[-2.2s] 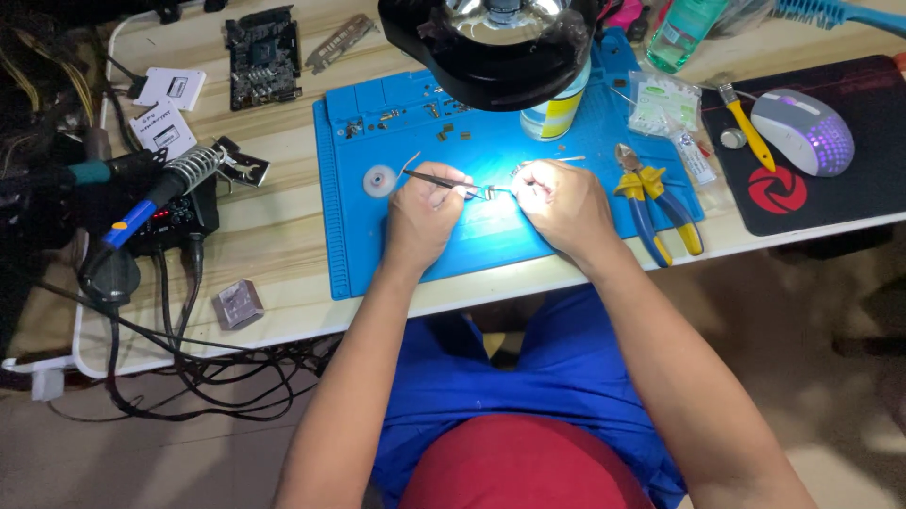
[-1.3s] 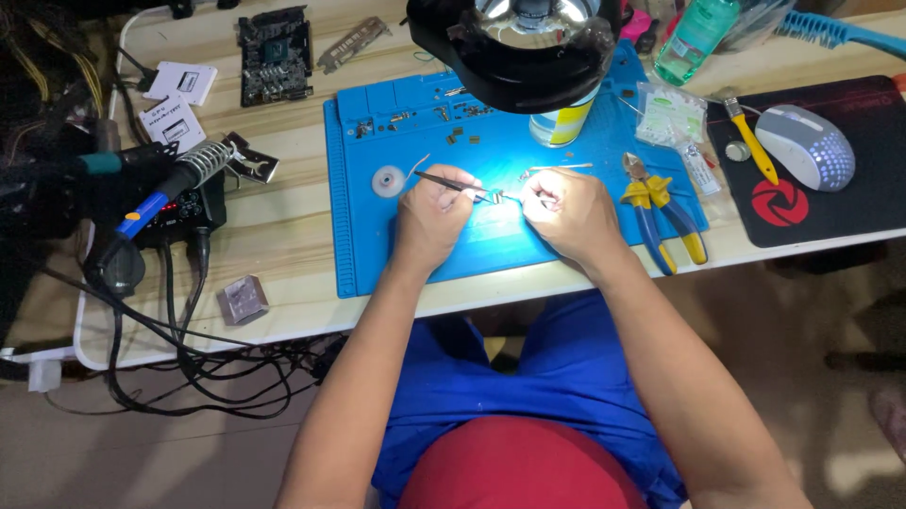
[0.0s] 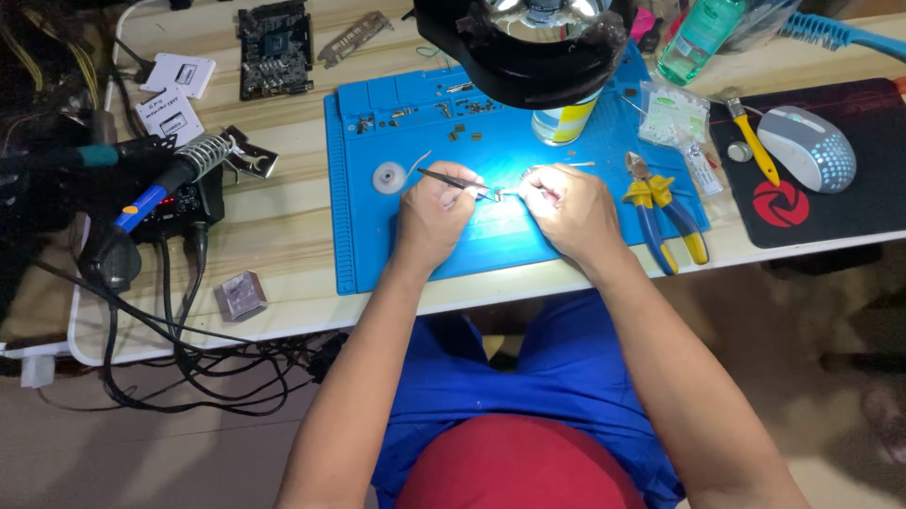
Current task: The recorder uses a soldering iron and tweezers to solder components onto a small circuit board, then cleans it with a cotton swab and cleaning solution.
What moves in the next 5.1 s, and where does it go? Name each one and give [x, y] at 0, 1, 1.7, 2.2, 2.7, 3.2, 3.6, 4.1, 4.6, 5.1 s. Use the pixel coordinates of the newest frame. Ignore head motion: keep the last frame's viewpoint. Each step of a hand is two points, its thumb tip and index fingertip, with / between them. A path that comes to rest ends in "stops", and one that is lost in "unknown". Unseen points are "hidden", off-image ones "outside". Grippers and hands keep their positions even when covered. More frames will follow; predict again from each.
right hand: [523, 188]/[536, 200] [521, 204]/[524, 199] [521, 207]/[528, 199] [525, 205]/[533, 203] [523, 195]/[535, 198] [529, 199]/[534, 198] [537, 192]/[536, 197] [536, 199]/[536, 207] [530, 199]/[535, 207] [523, 201]/[529, 199]

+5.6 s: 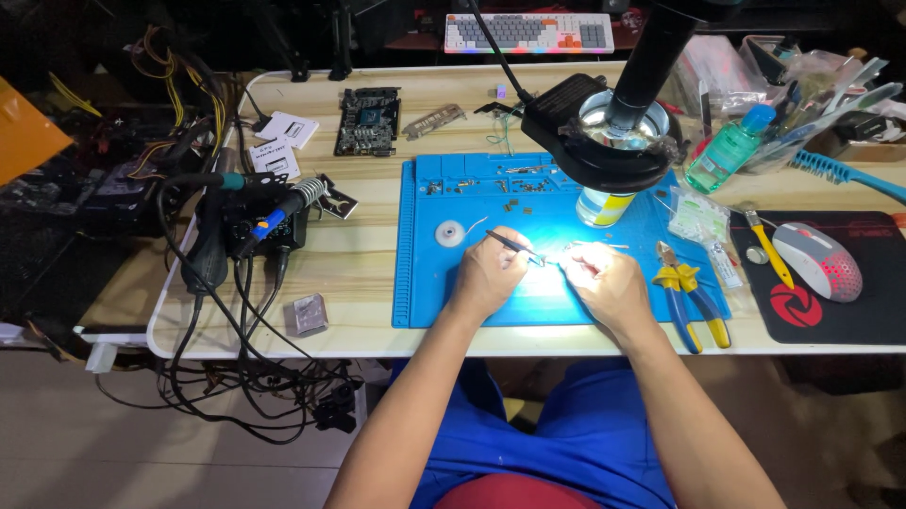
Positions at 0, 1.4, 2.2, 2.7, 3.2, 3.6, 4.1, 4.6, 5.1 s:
white cotton swab: [572, 264] [573, 265] [583, 259] [579, 263] [571, 263] [570, 255] [566, 259] [574, 253] [597, 249]
tiny circuit board: [541, 260] [524, 264] [511, 266] [518, 264] [526, 268] [529, 265] [532, 266] [530, 267] [516, 274]
right hand: [562, 261]/[571, 261] [568, 261]/[573, 261] [586, 256]/[581, 263] [575, 257]/[576, 259] [568, 260]/[572, 261] [573, 256]/[573, 258] [561, 255]/[567, 260] [571, 253]/[570, 257] [596, 250]/[590, 246]

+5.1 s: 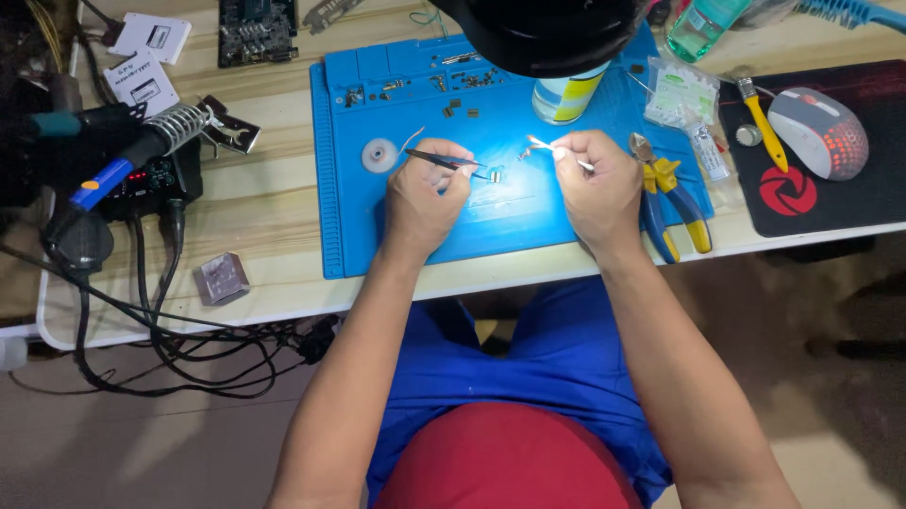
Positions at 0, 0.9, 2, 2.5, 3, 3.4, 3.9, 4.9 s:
black tweezers: [440, 160] [482, 172] [422, 166] [419, 176] stops
white cotton swab: [561, 153] [538, 169] [525, 177] [511, 165] [528, 172] [518, 195] [532, 196] [570, 146]
left hand: [460, 173]/[462, 159] [488, 184]/[497, 167] [428, 179]/[427, 184] [421, 179]/[424, 177] stops
right hand: [559, 155]/[552, 150] [537, 170]/[530, 166] [516, 168]/[520, 176] [510, 162]/[517, 169] [527, 171]/[531, 174] [515, 204]/[532, 210] [528, 200]/[540, 207] [567, 145]/[582, 147]

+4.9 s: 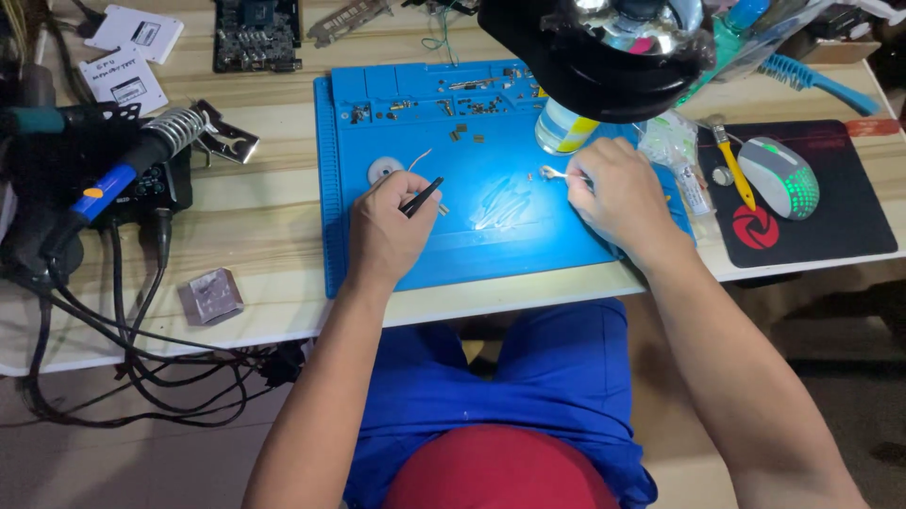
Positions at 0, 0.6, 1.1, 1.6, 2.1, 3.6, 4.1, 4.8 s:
black tweezers: [420, 197] [429, 206] [548, 176] [537, 174] [508, 161] [477, 256] [477, 253] [470, 247]
white cotton swab: [569, 177] [619, 169] [601, 202] [643, 143] hidden hidden hidden hidden
white cotton swab: [571, 174] [619, 166] [601, 199] [642, 139] hidden hidden hidden hidden
left hand: [430, 198]/[431, 201] [445, 201]/[444, 196] [578, 198]/[578, 187] [554, 195]/[551, 193] [528, 180]/[530, 171] [483, 236]/[487, 230] stops
right hand: [566, 176]/[579, 178] [629, 175]/[624, 168] [609, 205]/[604, 201] [646, 142]/[639, 136] [581, 179]/[583, 179] [551, 188]/[524, 176] [572, 199]/[546, 191] [554, 200]/[554, 196]

